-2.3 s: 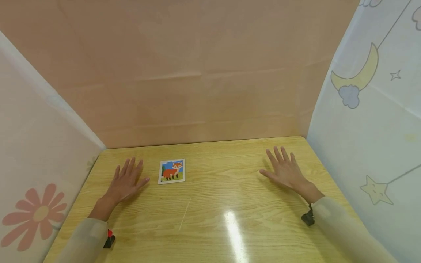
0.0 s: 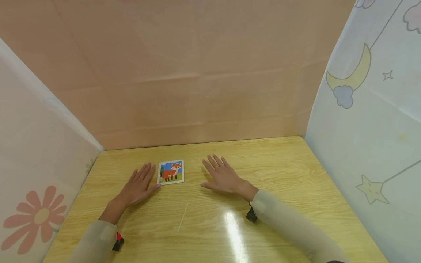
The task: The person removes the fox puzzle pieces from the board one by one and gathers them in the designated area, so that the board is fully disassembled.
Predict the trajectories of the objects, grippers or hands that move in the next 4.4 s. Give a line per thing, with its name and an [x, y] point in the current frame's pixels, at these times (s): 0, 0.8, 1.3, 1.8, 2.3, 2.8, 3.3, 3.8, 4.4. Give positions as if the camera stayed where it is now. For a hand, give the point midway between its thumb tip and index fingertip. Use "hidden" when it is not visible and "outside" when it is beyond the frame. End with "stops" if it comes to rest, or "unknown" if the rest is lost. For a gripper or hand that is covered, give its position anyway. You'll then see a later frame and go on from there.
fox puzzle board: [170, 172] [170, 172] [170, 172] [170, 173] [171, 173] [176, 175] [185, 177] [197, 180] [210, 181]
blue and green puzzle piece: [164, 167] [164, 167] [164, 167] [164, 167] [165, 167] [169, 169] [178, 172] [190, 174] [203, 174]
blue puzzle piece with orange fox ear: [171, 166] [171, 166] [171, 166] [171, 166] [172, 167] [177, 168] [185, 171] [197, 173] [210, 174]
left hand: [157, 177] [160, 179] [161, 180] [162, 180] [163, 181] [168, 183] [177, 186] unknown

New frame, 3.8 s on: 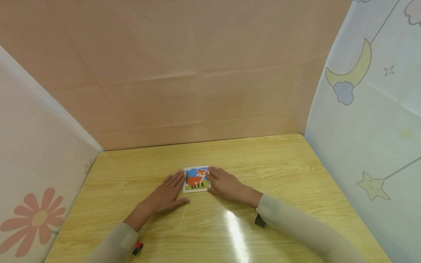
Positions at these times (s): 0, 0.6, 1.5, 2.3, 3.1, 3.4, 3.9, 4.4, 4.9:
fox puzzle board: [197, 179] [210, 180] [220, 183] stops
blue and green puzzle piece: [189, 173] [203, 173] [212, 176] stops
blue puzzle piece with orange fox ear: [197, 172] [210, 173] [219, 176] [220, 175] [219, 175] [219, 175] hidden hidden hidden
right hand: [210, 185] [223, 185] [234, 188] [233, 184] [222, 172] [218, 173] [214, 175] stops

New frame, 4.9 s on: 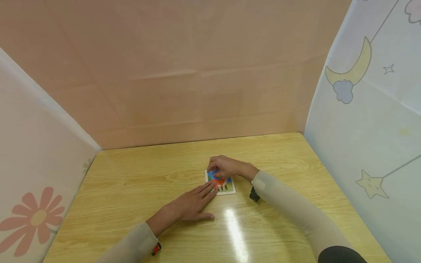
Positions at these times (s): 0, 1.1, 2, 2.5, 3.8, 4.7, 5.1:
blue and green puzzle piece: [211, 175] [212, 175] [212, 175] [212, 175] [212, 174] [216, 174] [223, 173]
right hand: [212, 176] [213, 176] [213, 176] [214, 176] [214, 176] [219, 175] [227, 175]

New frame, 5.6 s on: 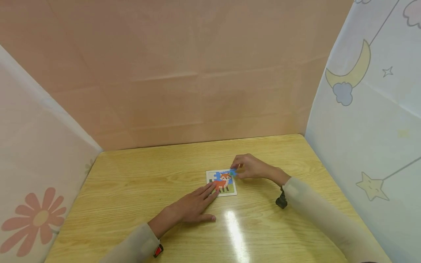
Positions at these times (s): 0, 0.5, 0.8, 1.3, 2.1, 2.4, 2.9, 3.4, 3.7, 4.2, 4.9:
blue and green puzzle piece: [234, 172] [242, 172] [245, 172] [248, 172] [248, 173] [248, 173] hidden hidden hidden hidden hidden
right hand: [237, 175] [246, 174] [250, 174] [253, 173] [253, 174] [249, 173] [237, 173] [228, 175] [224, 176] [222, 177] [221, 178]

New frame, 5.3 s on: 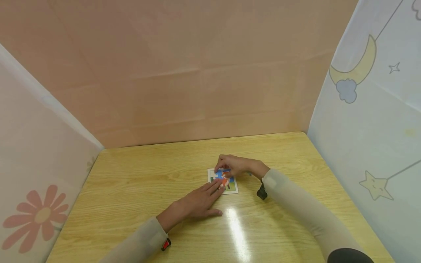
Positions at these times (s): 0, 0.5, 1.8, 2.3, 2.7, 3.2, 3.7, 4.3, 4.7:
blue puzzle piece with orange fox ear: [221, 174] [221, 174] [222, 173] [222, 173] [221, 173] [221, 172] [224, 171] [233, 167] [241, 167]
right hand: [222, 177] [223, 176] [224, 174] [224, 174] [224, 174] [225, 173] [228, 171] [238, 167] [245, 167]

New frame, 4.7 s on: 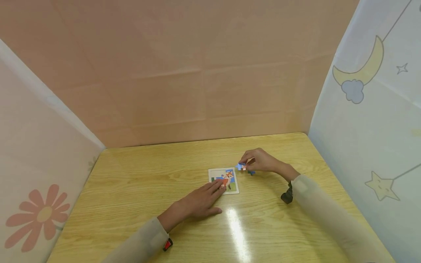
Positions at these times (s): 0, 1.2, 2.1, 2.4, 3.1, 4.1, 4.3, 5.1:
blue puzzle piece with orange fox ear: [241, 167] [263, 169] [263, 170] [263, 169] [263, 169] hidden hidden hidden
right hand: [246, 167] [268, 169] [270, 170] [269, 170] [268, 170] [252, 168] [247, 168] [235, 174]

